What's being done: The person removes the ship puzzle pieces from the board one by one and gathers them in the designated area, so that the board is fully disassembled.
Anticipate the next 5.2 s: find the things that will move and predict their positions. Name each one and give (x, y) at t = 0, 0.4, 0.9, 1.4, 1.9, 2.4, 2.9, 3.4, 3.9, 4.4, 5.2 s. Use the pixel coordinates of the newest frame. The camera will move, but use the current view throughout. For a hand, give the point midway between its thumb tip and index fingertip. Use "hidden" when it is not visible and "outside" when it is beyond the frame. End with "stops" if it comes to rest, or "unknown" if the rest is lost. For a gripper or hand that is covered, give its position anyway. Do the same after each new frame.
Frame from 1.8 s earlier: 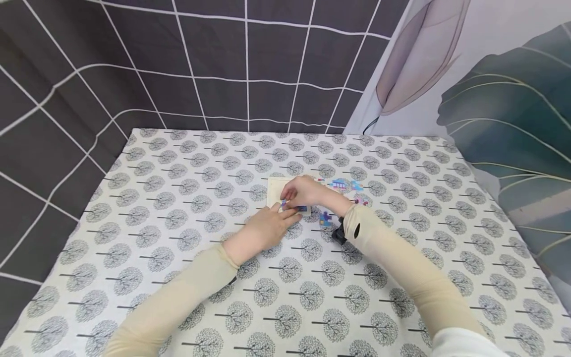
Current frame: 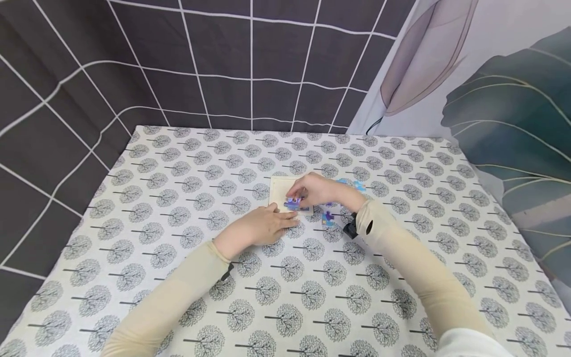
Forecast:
blue and purple ship hull puzzle piece: (293, 203) (295, 204) (299, 205) (309, 203) (328, 207) (343, 211) (352, 216) (358, 217) (357, 217) (356, 217) (353, 219)
left hand: (297, 228) (297, 228) (296, 228) (297, 226) (295, 218) (294, 216) stops
right hand: (297, 203) (299, 203) (301, 208) (312, 207) (330, 208) (344, 214) (353, 219) (359, 221) (357, 222) (356, 223) (356, 214)

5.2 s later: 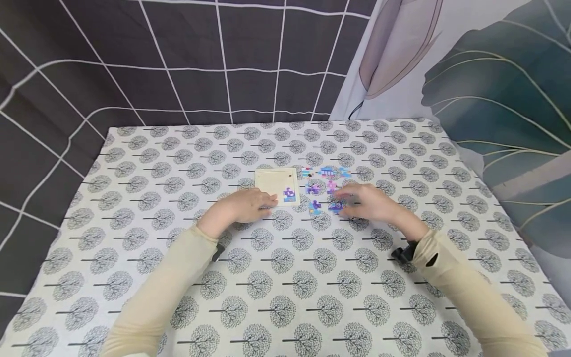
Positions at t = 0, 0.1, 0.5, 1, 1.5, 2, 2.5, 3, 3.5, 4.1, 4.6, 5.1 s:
purple and light blue corner puzzle piece: (289, 195) (289, 195) (289, 195) (289, 195) (289, 195) (288, 196) (288, 195) (288, 194) (289, 194) (292, 197) (301, 196) (315, 199)
right hand: (340, 203) (338, 195) (323, 185) (305, 184) (292, 194) (289, 196) (288, 198) (290, 199) (288, 200) (292, 201) (301, 200) (316, 202)

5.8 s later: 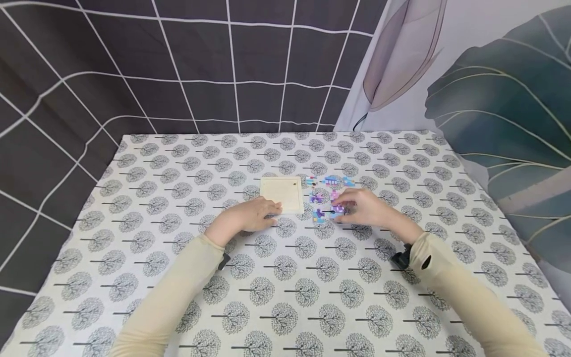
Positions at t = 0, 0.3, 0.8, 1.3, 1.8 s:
purple and light blue corner puzzle piece: (337, 209) (345, 213) (357, 216) (363, 218) (362, 217)
right hand: (339, 214) (347, 217) (358, 220) stops

